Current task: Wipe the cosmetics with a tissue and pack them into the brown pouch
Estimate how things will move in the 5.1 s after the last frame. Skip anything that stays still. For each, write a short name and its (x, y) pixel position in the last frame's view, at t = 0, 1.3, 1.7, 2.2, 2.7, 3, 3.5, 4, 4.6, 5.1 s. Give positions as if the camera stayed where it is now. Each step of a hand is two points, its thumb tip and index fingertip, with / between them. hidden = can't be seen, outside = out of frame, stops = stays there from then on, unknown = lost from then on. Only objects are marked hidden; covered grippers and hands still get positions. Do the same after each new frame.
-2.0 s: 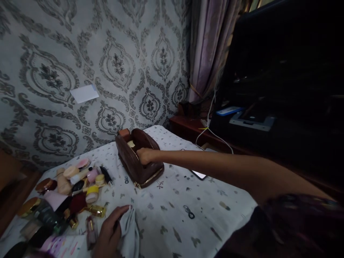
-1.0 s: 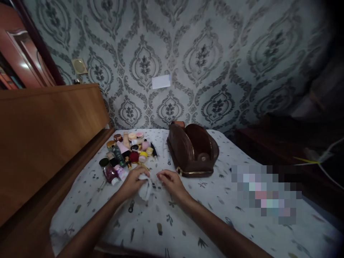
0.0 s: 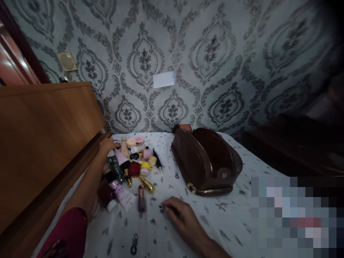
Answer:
white tissue: hidden (168, 206) (184, 220) (171, 217) (174, 217) (183, 208) (161, 190) (163, 208) (159, 221) (171, 225)
red jar with rose-gold lid: (116, 145) (178, 209) (185, 220) (178, 211) (180, 211) (184, 217) (173, 211) (173, 212) (173, 215) (176, 230)
left hand: (120, 145)/(113, 143) (177, 211)/(168, 194) (184, 213)/(189, 200) (172, 203)/(172, 192) (173, 222)/(170, 198) (183, 217)/(179, 200) (168, 190)/(167, 181) (163, 223)/(160, 195) (162, 224)/(163, 216) (168, 233)/(174, 220)
right hand: (166, 206)/(161, 209) (170, 227)/(170, 199) (174, 221)/(169, 202) (174, 225)/(169, 203) (175, 228)/(175, 186) (176, 230)/(180, 183) (173, 232)/(179, 183) (173, 231)/(172, 191) (175, 233)/(171, 205) (172, 257)/(168, 209)

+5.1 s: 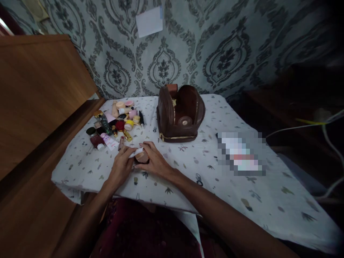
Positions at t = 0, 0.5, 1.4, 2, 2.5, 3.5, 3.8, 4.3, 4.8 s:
white tissue: (136, 153) (126, 148) (136, 161) (137, 169) (140, 169) (139, 162) (137, 166) (142, 169) (137, 161)
red jar with rose-gold lid: (142, 157) (142, 154) (147, 153) (143, 157) (146, 157) (147, 159) (147, 159) (150, 160) (149, 162)
left hand: (133, 156)/(140, 150) (122, 153)/(125, 146) (127, 160)/(137, 156) (129, 167)/(139, 165) (132, 166)/(143, 162) (132, 162)/(140, 156) (131, 163)/(139, 158) (132, 165)/(144, 161) (137, 160)/(141, 154)
right hand: (135, 168)/(137, 145) (139, 160)/(139, 147) (143, 162)/(142, 146) (143, 166)/(140, 152) (146, 166)/(144, 150) (149, 165)/(144, 149) (147, 166)/(143, 150) (151, 168)/(146, 152) (153, 170)/(147, 153)

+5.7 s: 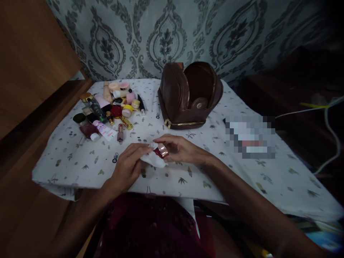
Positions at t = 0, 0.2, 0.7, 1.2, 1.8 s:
white tissue: (153, 158) (150, 153) (139, 152) (140, 149) (146, 148)
red jar with rose-gold lid: (161, 151) (160, 155) (154, 153) (157, 144) (157, 137)
left hand: (139, 158)/(155, 150) (140, 155)/(152, 146) (143, 151)/(146, 143) (142, 147)/(144, 138) (152, 149)/(151, 144)
right hand: (161, 163)/(153, 143) (165, 165)/(154, 146) (163, 160)/(154, 143) (166, 147)/(159, 137) (161, 147)/(160, 129)

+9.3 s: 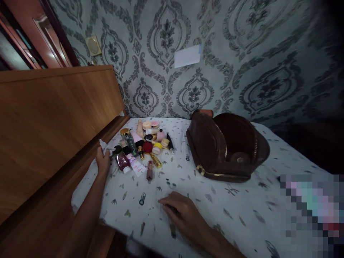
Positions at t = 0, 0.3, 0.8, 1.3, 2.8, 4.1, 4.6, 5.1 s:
white tissue: (103, 147) (104, 147) (123, 152) (124, 151) (114, 139) hidden hidden (163, 115)
round jar with pink top: (155, 125) (155, 125) (155, 125) (155, 125) (155, 125) hidden hidden (161, 116)
dark red bottle with white cap: (123, 162) (123, 162) (125, 166) (125, 166) (124, 172) stops
left hand: (108, 150)/(106, 150) (108, 149)/(107, 150) (124, 155)/(122, 159) (125, 155)/(121, 157) (109, 140)/(112, 139) (162, 122)/(158, 122) (164, 126)/(158, 122) (167, 118)/(164, 113)
right hand: (166, 204)/(158, 205) (166, 203)/(158, 204) (169, 200)/(164, 201) (173, 207)/(164, 201) (169, 204)/(164, 205) unknown

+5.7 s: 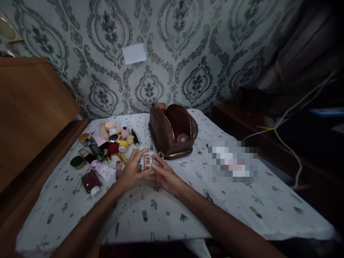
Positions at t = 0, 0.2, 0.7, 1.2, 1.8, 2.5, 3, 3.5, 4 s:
white tissue: (141, 162) (138, 160) (147, 166) (137, 170) (139, 167) (145, 163) (140, 163) (138, 170) (139, 165)
round jar with pink top: (147, 162) (148, 164) (153, 168) (145, 167) (146, 166) (152, 160) (148, 163) (148, 164) (150, 161)
left hand: (151, 167)/(149, 149) (137, 159)/(142, 149) (145, 174)/(151, 164) (150, 180)/(143, 156) (149, 176)/(142, 153) (144, 175)/(148, 163) (145, 172)/(143, 153) stops
right hand: (151, 164)/(149, 156) (148, 168)/(147, 155) (145, 178)/(145, 160) (149, 173)/(147, 157) (149, 167)/(146, 156) (158, 155)/(147, 159) (153, 165)/(151, 155) (152, 168)/(150, 155) (157, 157)/(152, 153)

